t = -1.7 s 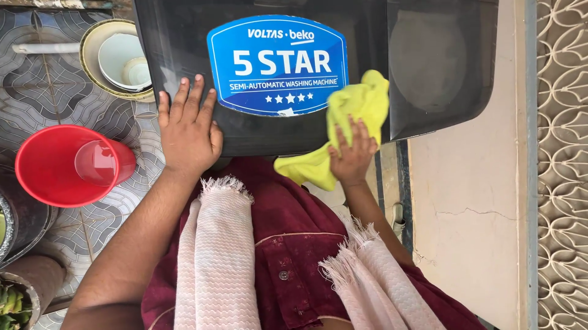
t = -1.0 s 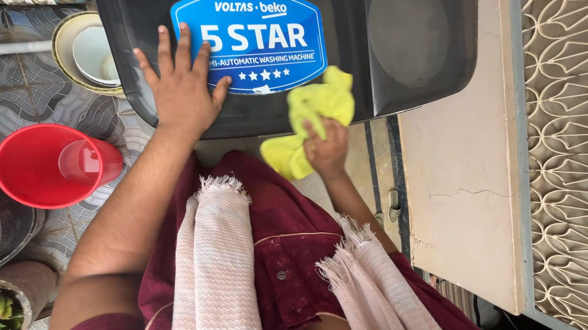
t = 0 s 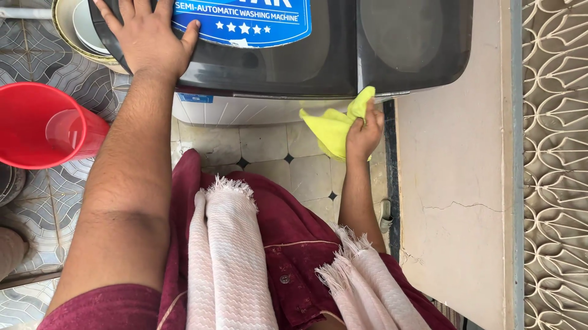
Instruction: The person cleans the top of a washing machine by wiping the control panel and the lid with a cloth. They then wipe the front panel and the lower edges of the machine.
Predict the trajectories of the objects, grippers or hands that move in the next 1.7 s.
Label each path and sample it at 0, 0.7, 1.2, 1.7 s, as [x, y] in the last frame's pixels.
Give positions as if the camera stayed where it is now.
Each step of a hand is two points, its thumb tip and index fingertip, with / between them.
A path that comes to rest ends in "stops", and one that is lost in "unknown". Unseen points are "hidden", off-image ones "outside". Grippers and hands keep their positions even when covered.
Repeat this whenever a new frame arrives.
yellow cleaning cloth: [338, 126] [315, 132] [264, 124] [344, 135]
right hand: [361, 119]/[376, 95] [317, 110]/[325, 98] [242, 115]/[249, 97] [356, 113]/[361, 101]

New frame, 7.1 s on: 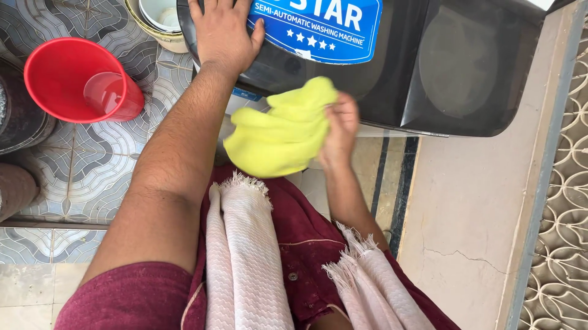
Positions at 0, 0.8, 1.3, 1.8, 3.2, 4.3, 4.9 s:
yellow cleaning cloth: [278, 128] [302, 100] [302, 110] [368, 106] outside [347, 71] [357, 109]
right hand: [327, 107]/[333, 95] [270, 107]/[270, 76] [282, 109]/[282, 78] [339, 82]/[366, 62] outside [324, 27]/[342, 3] [316, 117]/[320, 86]

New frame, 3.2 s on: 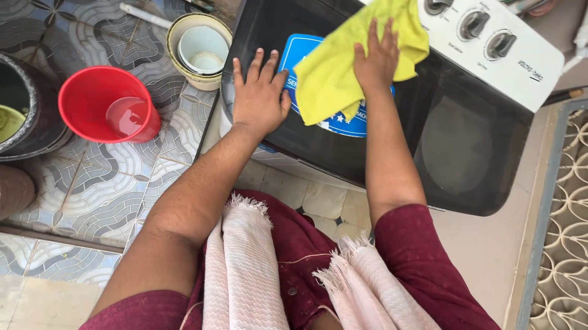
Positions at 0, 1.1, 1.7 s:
yellow cleaning cloth: [354, 60] [362, 140] [368, 177]
right hand: [358, 47]/[375, 21] [346, 101]/[364, 83] [328, 177]/[336, 152]

